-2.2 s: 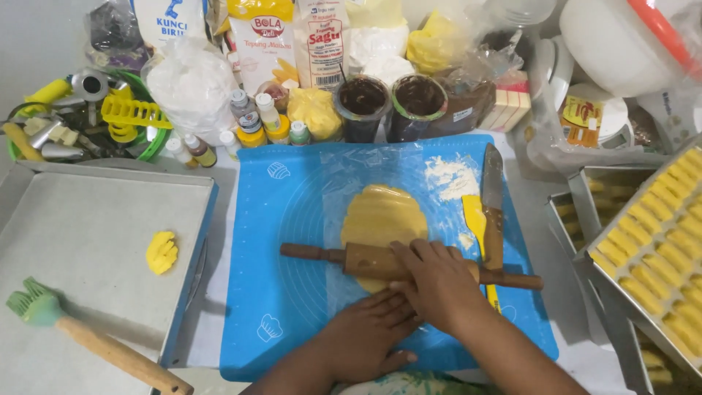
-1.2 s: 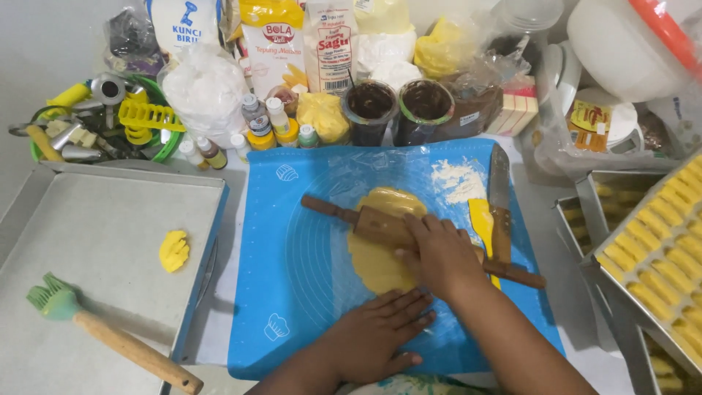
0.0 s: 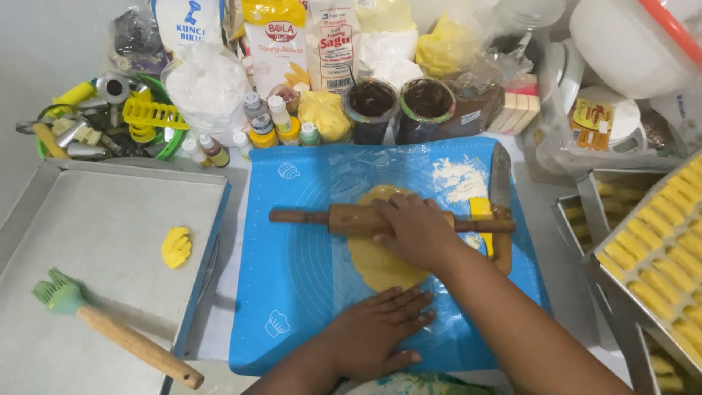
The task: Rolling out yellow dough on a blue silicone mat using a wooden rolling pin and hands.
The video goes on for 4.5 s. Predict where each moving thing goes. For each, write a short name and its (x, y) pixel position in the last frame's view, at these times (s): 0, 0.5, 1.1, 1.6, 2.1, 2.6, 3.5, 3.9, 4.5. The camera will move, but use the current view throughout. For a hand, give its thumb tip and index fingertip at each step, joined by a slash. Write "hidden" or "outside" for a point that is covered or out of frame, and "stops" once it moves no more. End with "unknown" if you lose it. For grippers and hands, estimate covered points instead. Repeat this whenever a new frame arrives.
wooden rolling pin: (392, 221) (392, 221) (413, 250) (423, 269) (402, 208) (396, 243) (383, 221) (389, 236) (403, 239)
left hand: (420, 359)/(434, 314) (418, 362)/(434, 319) (416, 361)/(424, 335) (417, 359)/(419, 337) stops
right hand: (377, 235)/(374, 202) (378, 237)/(374, 202) (408, 274)/(390, 238) (420, 295)/(401, 256) (390, 224)/(383, 190) (389, 260)/(377, 225) (370, 237)/(365, 205) (378, 253)/(370, 218) (394, 259)/(383, 222)

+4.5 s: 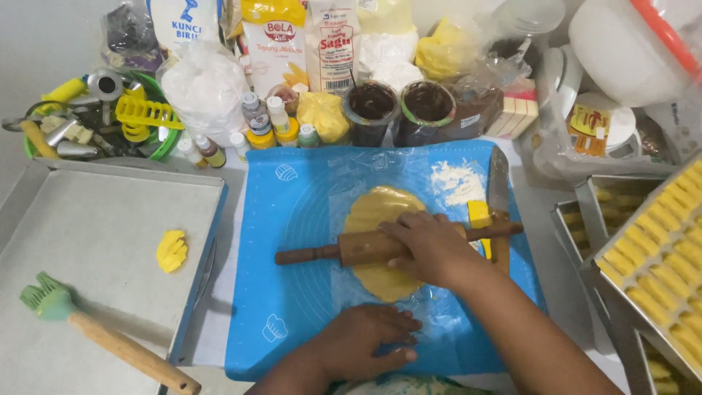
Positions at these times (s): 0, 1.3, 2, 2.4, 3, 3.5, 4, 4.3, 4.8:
wooden rolling pin: (401, 242) (411, 203) (402, 201) (398, 220) (393, 216) (409, 276) (439, 224) (443, 238) (440, 237)
left hand: (413, 356)/(418, 344) (415, 356)/(419, 344) (414, 354)/(418, 344) (414, 355)/(419, 343) (415, 355)/(419, 343) (421, 370)/(428, 345) (347, 289)/(328, 278) (366, 279)/(368, 280) (398, 307)/(407, 280)
right hand: (393, 263)/(382, 226) (407, 220)/(393, 186) (396, 218)/(385, 184) (388, 240)/(378, 201) (385, 233)/(377, 198) (405, 293)/(388, 257) (434, 244)/(437, 216) (437, 255)/(440, 231) (435, 257)/(436, 233)

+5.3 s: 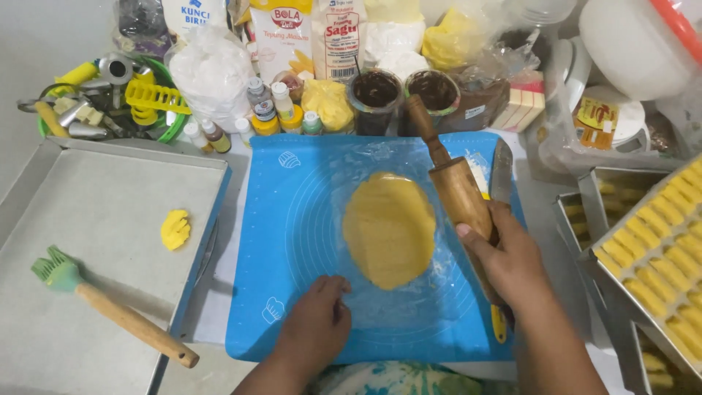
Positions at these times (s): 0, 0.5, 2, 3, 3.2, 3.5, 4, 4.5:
wooden rolling pin: (469, 219) (397, 241) (447, 250) (406, 241) (395, 237) (319, 240) (276, 246) (265, 248)
left hand: (337, 306)/(349, 290) (371, 247)/(362, 214) (373, 236)/(364, 206) (306, 203)/(304, 181) (311, 204)/(309, 185) (331, 207)/(303, 186) (306, 226)/(274, 189) (297, 236)/(284, 196)
right hand: (463, 227)/(476, 203) (381, 244)/(405, 212) (432, 234)/(460, 209) (393, 252)/(412, 199) (377, 236)/(403, 189) (319, 237)/(324, 198) (411, 252)/(399, 231) (421, 247)/(413, 228)

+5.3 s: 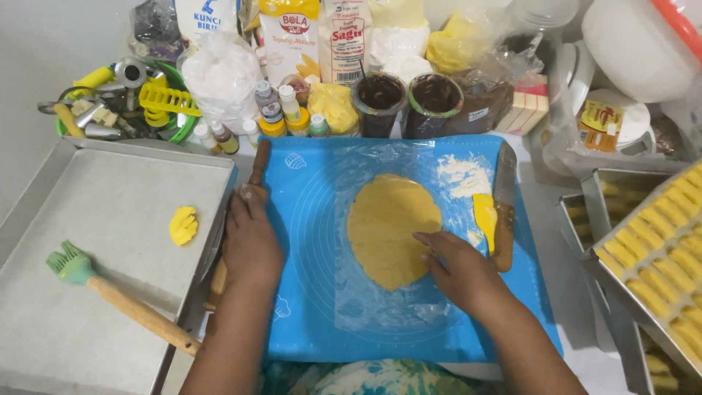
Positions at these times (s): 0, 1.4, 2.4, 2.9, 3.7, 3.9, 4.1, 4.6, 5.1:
clear plastic sheet: (392, 233) (401, 148) (414, 138) (341, 213) (299, 222) (292, 227) (278, 231) stops
knife with wooden handle: (505, 204) (505, 204) (505, 204) (505, 204) (504, 205) (504, 206) (511, 206) (484, 232) (458, 267)
left hand: (259, 237)/(244, 190) (347, 220)/(353, 203) (360, 161)/(358, 157) (265, 161)/(283, 152) (297, 210)/(304, 185) (347, 243)/(343, 218) (320, 246)/(312, 218) (326, 241)/(331, 215) (314, 250)/(310, 217)
right hand: (425, 256)/(417, 238) (447, 114)/(445, 122) (464, 133)/(463, 135) (390, 280)/(382, 269) (489, 240)/(500, 224) (490, 244)/(513, 214) (501, 247)/(530, 214) (514, 284)/(488, 250) (466, 287)/(464, 262)

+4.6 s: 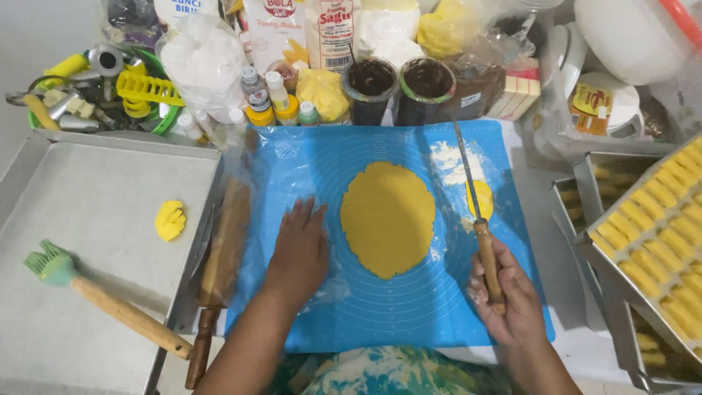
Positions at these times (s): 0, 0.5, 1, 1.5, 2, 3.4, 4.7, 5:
knife with wooden handle: (479, 218) (453, 254) (432, 286) (430, 270) (427, 261) (437, 222) (418, 166) (418, 164)
left hand: (320, 232)/(324, 206) (308, 241)/(302, 208) (352, 315)/(361, 308) (379, 341)/(391, 320) (380, 342)/(391, 322) (404, 323)/(411, 312) (379, 111)/(379, 140) (393, 123)/(388, 147)
right hand: (509, 270)/(483, 236) (461, 273)/(458, 249) (435, 288)/(436, 290) (433, 272)/(432, 274) (431, 260)/(427, 262) (444, 224)/(439, 226) (419, 173)/(398, 162) (417, 167)/(398, 162)

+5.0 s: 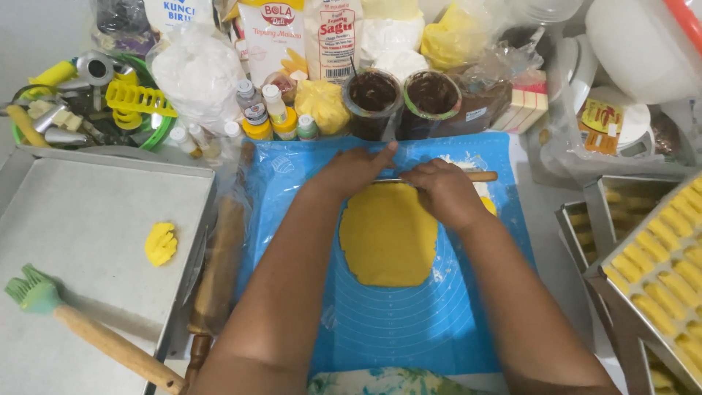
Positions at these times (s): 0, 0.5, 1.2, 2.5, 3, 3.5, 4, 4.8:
knife with wooden handle: (421, 179) (422, 184) (450, 177) (487, 206) (458, 250) (439, 258) (448, 256) (437, 264)
left hand: (396, 142)/(391, 163) (401, 143)/(394, 158) (371, 138)/(375, 136) (430, 213)/(407, 177) (428, 217)/(420, 184) (429, 231)/(423, 197) (426, 228)/(421, 196) (424, 239)/(422, 203)
right hand: (420, 183)/(401, 177) (421, 189)/(401, 183) (459, 186)/(438, 173) (492, 208)/(486, 190) (459, 254)/(460, 241) (436, 264)/(442, 241) (447, 255)/(450, 243) (431, 271)/(434, 253)

